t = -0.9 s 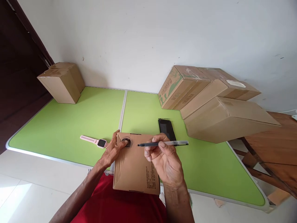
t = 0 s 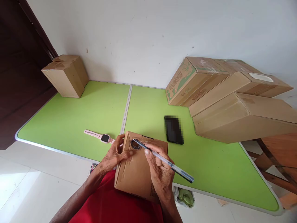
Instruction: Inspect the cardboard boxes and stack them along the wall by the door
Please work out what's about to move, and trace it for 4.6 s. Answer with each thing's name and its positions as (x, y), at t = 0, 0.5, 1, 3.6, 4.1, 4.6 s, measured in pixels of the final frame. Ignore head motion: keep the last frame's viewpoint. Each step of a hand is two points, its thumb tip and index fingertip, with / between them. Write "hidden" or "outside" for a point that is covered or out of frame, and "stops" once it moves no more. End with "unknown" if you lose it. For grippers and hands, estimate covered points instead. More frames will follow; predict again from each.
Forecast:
black smartphone: (174, 129) (174, 129) (174, 129) (124, 166) (127, 161) (135, 158)
pen with black grip: (164, 161) (162, 163) (173, 150) (160, 140) stops
flat printed cardboard box with round hole: (139, 167) (139, 167) (141, 168) hidden hidden (118, 162)
right hand: (146, 150)/(143, 146) (143, 152)/(140, 150) (151, 142)/(149, 142) (138, 156)/(113, 162) (140, 152)/(118, 158) (149, 153)/(125, 154)

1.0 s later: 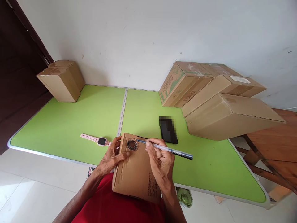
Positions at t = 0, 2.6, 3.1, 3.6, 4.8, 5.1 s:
black smartphone: (168, 130) (121, 166) (124, 162) (131, 159) (146, 124) (145, 121)
pen with black grip: (165, 149) (153, 140) (153, 140) (153, 140) hidden hidden
flat printed cardboard box with round hole: (137, 168) hidden hidden (116, 164) (124, 163) (127, 154)
right hand: (146, 142)/(144, 143) (134, 157)/(109, 164) (136, 153)/(114, 160) (144, 153)/(121, 156) (145, 123)/(148, 122) (145, 125)/(148, 126)

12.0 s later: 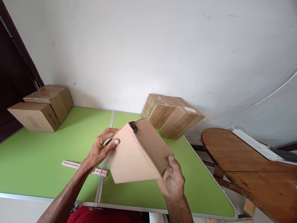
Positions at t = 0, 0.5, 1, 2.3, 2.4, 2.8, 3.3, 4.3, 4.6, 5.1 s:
pen with black grip: (145, 155) (145, 155) (145, 155) (145, 155) (145, 155) (145, 153) (154, 141) (143, 148) (149, 143) (157, 131)
plain cardboard box with corner hole: (138, 152) (111, 137) (119, 156) (121, 156) (121, 154) stops
left hand: (120, 140)/(124, 132) (98, 132)/(99, 117) (110, 150)/(109, 129) (115, 147)/(112, 131) (114, 145)/(111, 130) (115, 144)/(111, 129) (116, 148)/(113, 130) (116, 151)/(114, 130) (116, 150)/(113, 130) (114, 147)/(112, 130)
right hand: (167, 154)/(152, 138) (117, 149)/(123, 130) (122, 147)/(128, 140) (125, 137)/(136, 128) (141, 139)/(144, 136) (142, 158)/(150, 166) (141, 140)/(139, 139) (120, 148)/(117, 145) (126, 140)/(125, 140) (149, 138)/(150, 143)

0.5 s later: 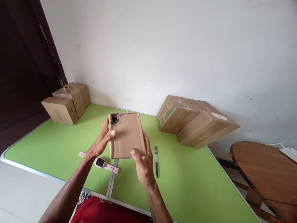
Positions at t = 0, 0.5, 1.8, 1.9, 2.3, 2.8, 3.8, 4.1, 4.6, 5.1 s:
pen with black grip: (156, 161) (156, 161) (156, 161) (157, 160) (159, 157) (176, 147) (162, 152) (171, 148) (175, 136) (155, 157)
plain cardboard box with corner hole: (126, 136) (133, 156) (135, 157) (135, 154) stops
left hand: (115, 130)/(115, 115) (125, 148)/(125, 128) (130, 146)/(126, 130) (129, 145)/(125, 129) (129, 144)/(126, 128) (130, 148)/(128, 129) (130, 151)/(129, 129) (130, 150)/(129, 129) (129, 146)/(126, 129) (129, 145)/(126, 129)
right hand: (133, 148)/(139, 130) (137, 147)/(143, 142) (141, 137)/(152, 130) (158, 142)/(160, 139) (156, 162)/(164, 172) (160, 143)/(157, 142) (135, 148)/(133, 144) (143, 141)/(142, 140) (165, 142)/(166, 148) (157, 163)/(157, 166)

